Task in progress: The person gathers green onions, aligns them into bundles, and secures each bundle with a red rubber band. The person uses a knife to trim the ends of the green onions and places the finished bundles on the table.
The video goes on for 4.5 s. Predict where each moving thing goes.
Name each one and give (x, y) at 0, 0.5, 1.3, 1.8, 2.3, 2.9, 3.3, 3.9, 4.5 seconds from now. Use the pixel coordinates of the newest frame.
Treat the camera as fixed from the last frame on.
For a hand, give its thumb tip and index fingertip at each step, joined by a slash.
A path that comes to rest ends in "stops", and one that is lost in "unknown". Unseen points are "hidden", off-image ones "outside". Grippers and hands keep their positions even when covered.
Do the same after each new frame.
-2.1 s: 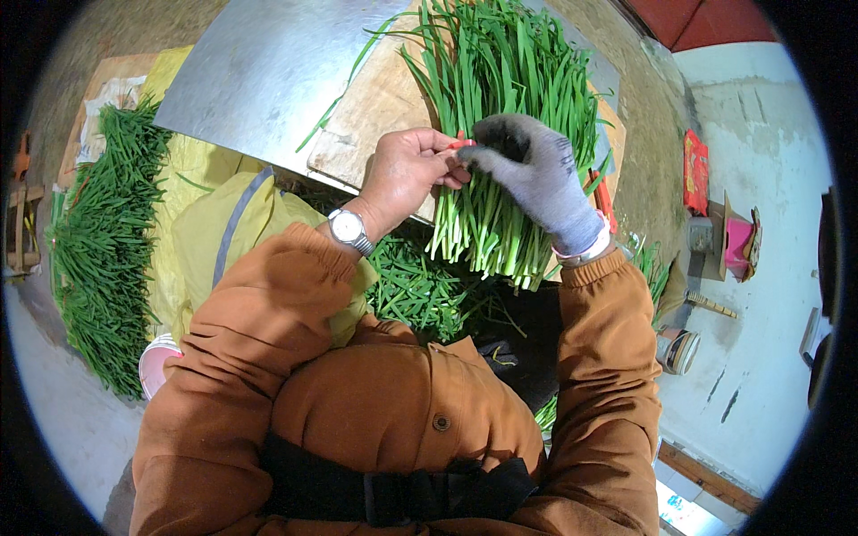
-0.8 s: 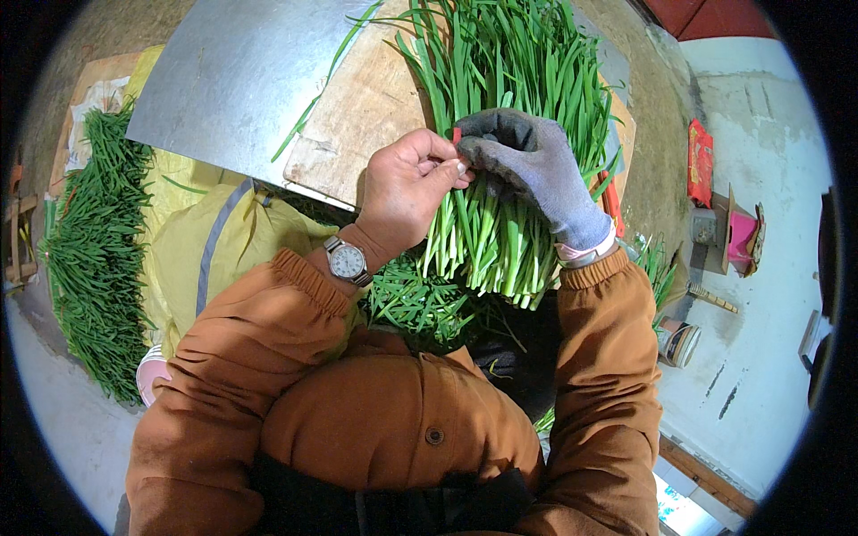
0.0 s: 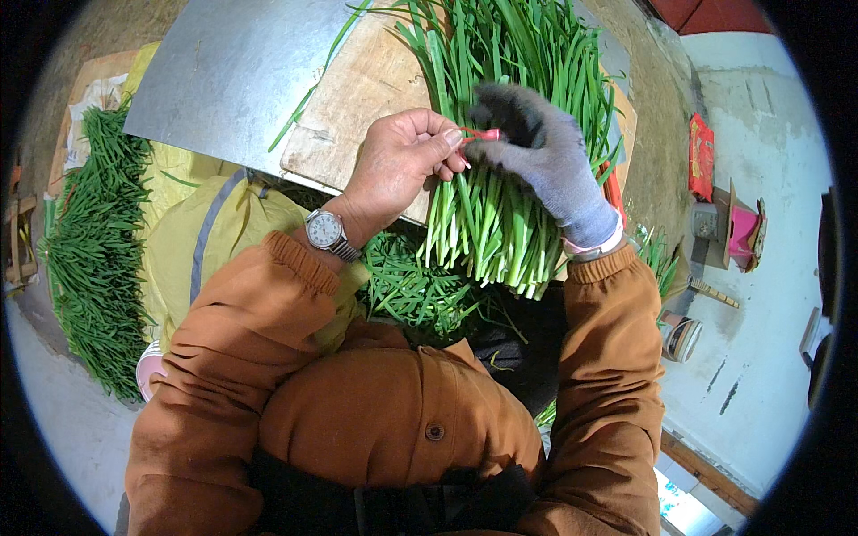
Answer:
red band: (480, 135) (458, 133) (464, 140) (465, 142) (459, 135) (463, 119) (477, 128) (456, 147) (462, 137)
left hand: (454, 133)/(459, 140) (451, 126)/(456, 121) (459, 133)/(467, 138) (465, 142)/(466, 143) (461, 146)/(465, 146) (467, 146)/(464, 143) (465, 147)/(466, 155) (448, 130)/(457, 142) (453, 134)/(462, 132)
right hand: (489, 123)/(487, 95) (480, 148)/(486, 132) (498, 139)/(506, 133) (483, 146)/(484, 110) (478, 139)/(470, 105) (473, 127)/(470, 121) (481, 136)/(474, 131) (474, 145)/(467, 133) (468, 136)/(472, 123)

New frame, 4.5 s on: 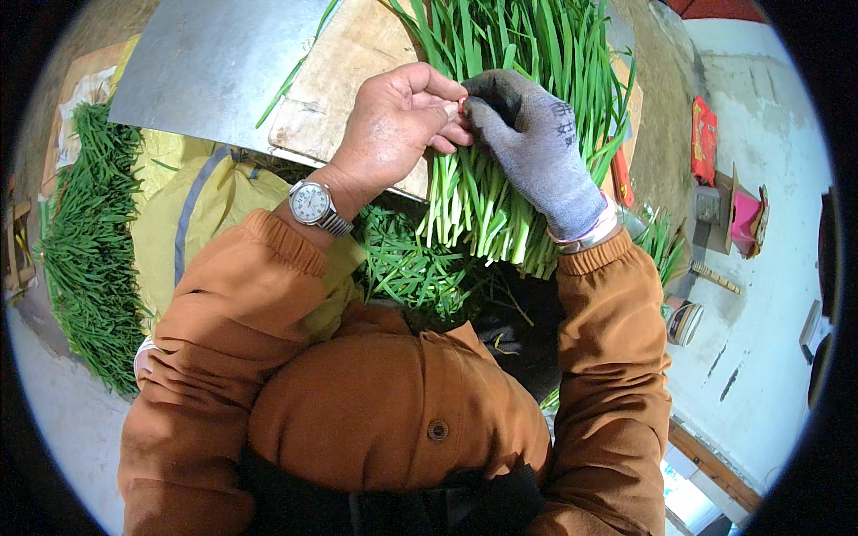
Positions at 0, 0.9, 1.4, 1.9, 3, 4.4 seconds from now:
red band: (463, 107) (468, 101) (474, 105) (459, 94) (417, 108) (551, 181)
left hand: (453, 104)/(462, 102) (456, 99)/(455, 102) (443, 113)/(436, 113) (460, 101)/(463, 95) (417, 77)/(405, 96) (504, 156)/(453, 124)
right hand: (469, 105)/(473, 93) (484, 98)/(473, 74) (501, 87)/(490, 58) (518, 72)/(510, 37) (556, 233)/(559, 225) (586, 154)/(588, 143)

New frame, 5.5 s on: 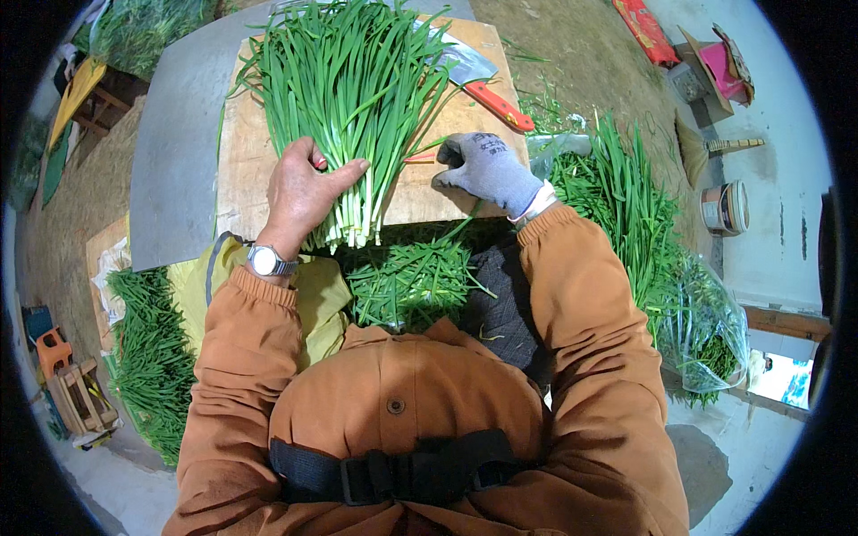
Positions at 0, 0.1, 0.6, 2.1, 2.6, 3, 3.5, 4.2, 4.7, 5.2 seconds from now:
large bunch of green onions: (349, 110) (348, 111) (350, 108) (336, 100) (329, 103) (340, 106) (338, 112) (359, 116) (357, 111) (351, 123)
red band: (420, 159) (415, 158) (405, 159) (344, 164) (335, 166) (346, 170) (356, 151) (350, 155) (347, 158) (343, 160)
small handful of green onions: hidden hidden hidden hidden hidden hidden hidden hidden (401, 109) (410, 92)
left hand: (360, 166)/(311, 173) (359, 166)/(311, 173) (360, 166)/(313, 172) (346, 191)/(337, 180) (345, 180)/(334, 173) (350, 177)/(335, 168) (341, 164)/(337, 165) (354, 159)/(341, 162) (367, 165)/(342, 163) (377, 176)/(338, 165)
right hand: (438, 175)/(449, 161) (424, 172)/(434, 159) (404, 161)/(402, 160) (360, 163)/(360, 155) (350, 169)/(356, 160) (361, 175)/(373, 164) (364, 160)/(369, 157) (385, 209)/(422, 141) (400, 192)/(408, 165) (451, 164)/(457, 161)

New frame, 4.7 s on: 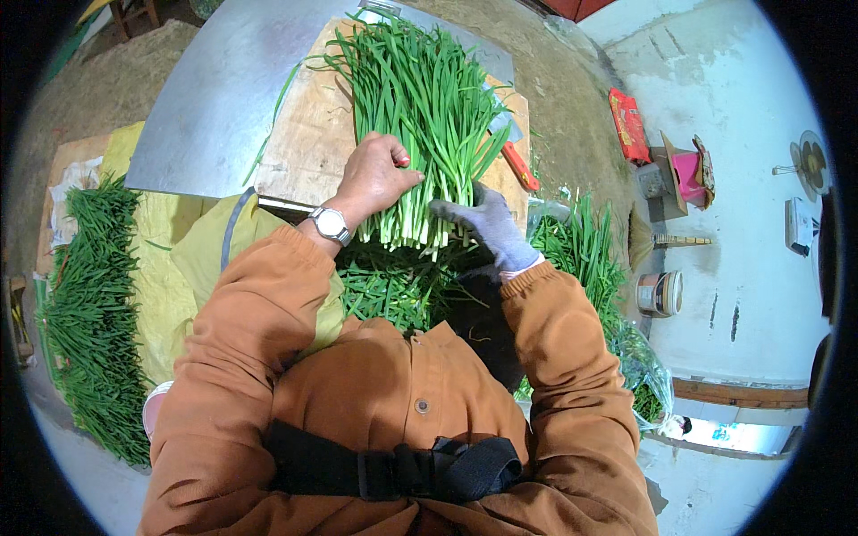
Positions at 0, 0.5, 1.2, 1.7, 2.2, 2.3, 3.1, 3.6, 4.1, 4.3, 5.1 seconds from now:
large bunch of green onions: (418, 127) (413, 135) (422, 143) (427, 136) (427, 135) (427, 135) (422, 139) (422, 139) (426, 115) (421, 114) (414, 109)
red band: (402, 162) (399, 162) (393, 162) (465, 199) (458, 196) (461, 198) (472, 202) (463, 211) (405, 164) (398, 171) (392, 163)
small handful of green onions: (463, 141) (470, 130) (481, 134) (716, 233) (594, 290) (592, 277) hidden hidden hidden hidden hidden
left hand: (418, 174)/(396, 164) (422, 187)/(395, 165) (411, 184)/(388, 165) (399, 179)/(375, 161) (395, 175)/(370, 157) (396, 174)/(371, 158) (389, 158)/(377, 165) (368, 155)/(363, 161) (409, 176)/(399, 165) (399, 191)/(393, 173) (381, 167)/(382, 161)
right hand: (442, 205)/(446, 187) (483, 197)/(483, 197) (497, 198)/(498, 201) (686, 269)/(679, 269) (567, 304)/(563, 311) (564, 299)/(557, 307) (492, 195)/(493, 193) (473, 217)/(474, 211) (426, 178)/(424, 180) (420, 181)/(418, 179) (408, 180)/(401, 154)

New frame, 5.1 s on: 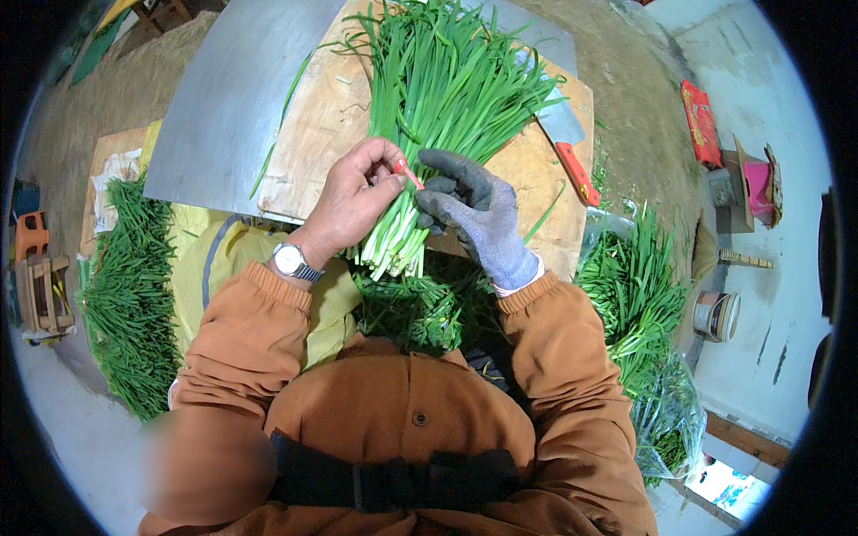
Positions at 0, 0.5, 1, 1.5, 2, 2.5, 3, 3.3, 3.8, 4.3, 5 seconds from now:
large bunch of green onions: (436, 107) (430, 110) (428, 111) (437, 122) (434, 109) (444, 120) (451, 113) (449, 114) stops
red band: (410, 176) (407, 174) (409, 168) (432, 191) (438, 183) (444, 175) (460, 182) (468, 181) (463, 178) (474, 183) (492, 196)
left hand: (398, 179)/(399, 172) (399, 179)/(404, 163) (407, 173)/(410, 168) (409, 181)/(409, 179) (470, 189)/(472, 178) (460, 139)/(460, 130) (435, 180)/(437, 171) (448, 175)/(448, 168) (434, 173)/(435, 166) (447, 183)/(448, 173) (472, 195)/(479, 188)
right hand: (425, 200)/(421, 163) (416, 197)/(426, 143) (419, 185)/(424, 139) (458, 195)/(462, 188) (454, 191)/(465, 165) (483, 169)/(481, 176) (488, 169)/(486, 177) (489, 170)/(486, 176) (499, 168)/(494, 174) (491, 171)/(488, 177) (520, 191)/(514, 195)

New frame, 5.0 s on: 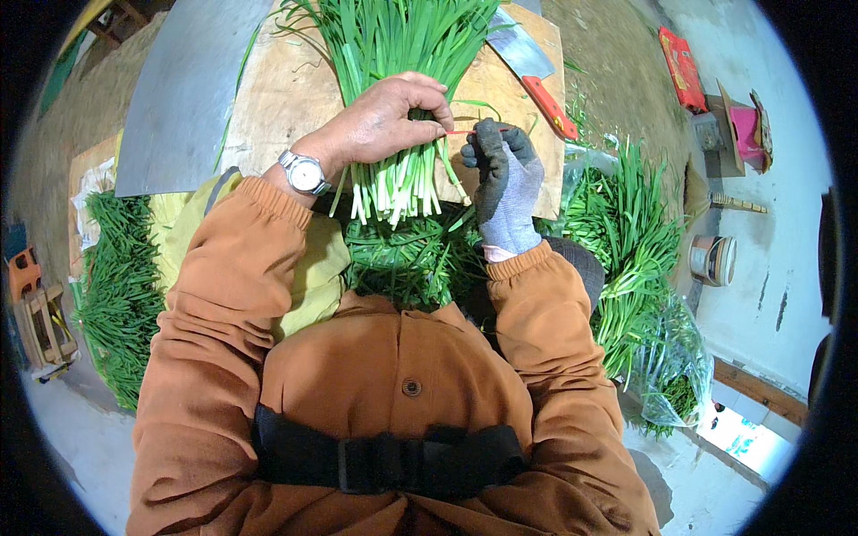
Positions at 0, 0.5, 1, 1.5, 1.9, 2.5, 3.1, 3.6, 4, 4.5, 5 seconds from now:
large bunch of green onions: (402, 60) (405, 64) (392, 50) outside outside (433, 14) (481, 46) (486, 48) (480, 90) (434, 55) (462, 63)
red band: (457, 133) (428, 129) (408, 149) (407, 125) (407, 100) (407, 61) (394, 93) (380, 94) (369, 94) (322, 92) (343, 96)
left hand: (436, 134)/(442, 126) (408, 85)/(396, 53) (402, 128)/(364, 53) (395, 86)/(398, 55) (415, 99)/(415, 50) (428, 28)/(443, 39) (387, 81)/(355, 28) (393, 127)/(363, 64) (362, 141)/(355, 76) (360, 124)/(353, 100) (357, 117)/(341, 69)
right hand: (486, 124)/(481, 130) (479, 114)/(476, 120) (434, 106)/(431, 103) (443, 61)/(441, 40) (460, 63)/(456, 40) (452, 50)/(443, 62) (399, 23)/(399, 37) (384, 10)/(384, 25) (375, 2)/(380, 20) (327, 128)/(321, 123) (362, 28)/(367, 38)

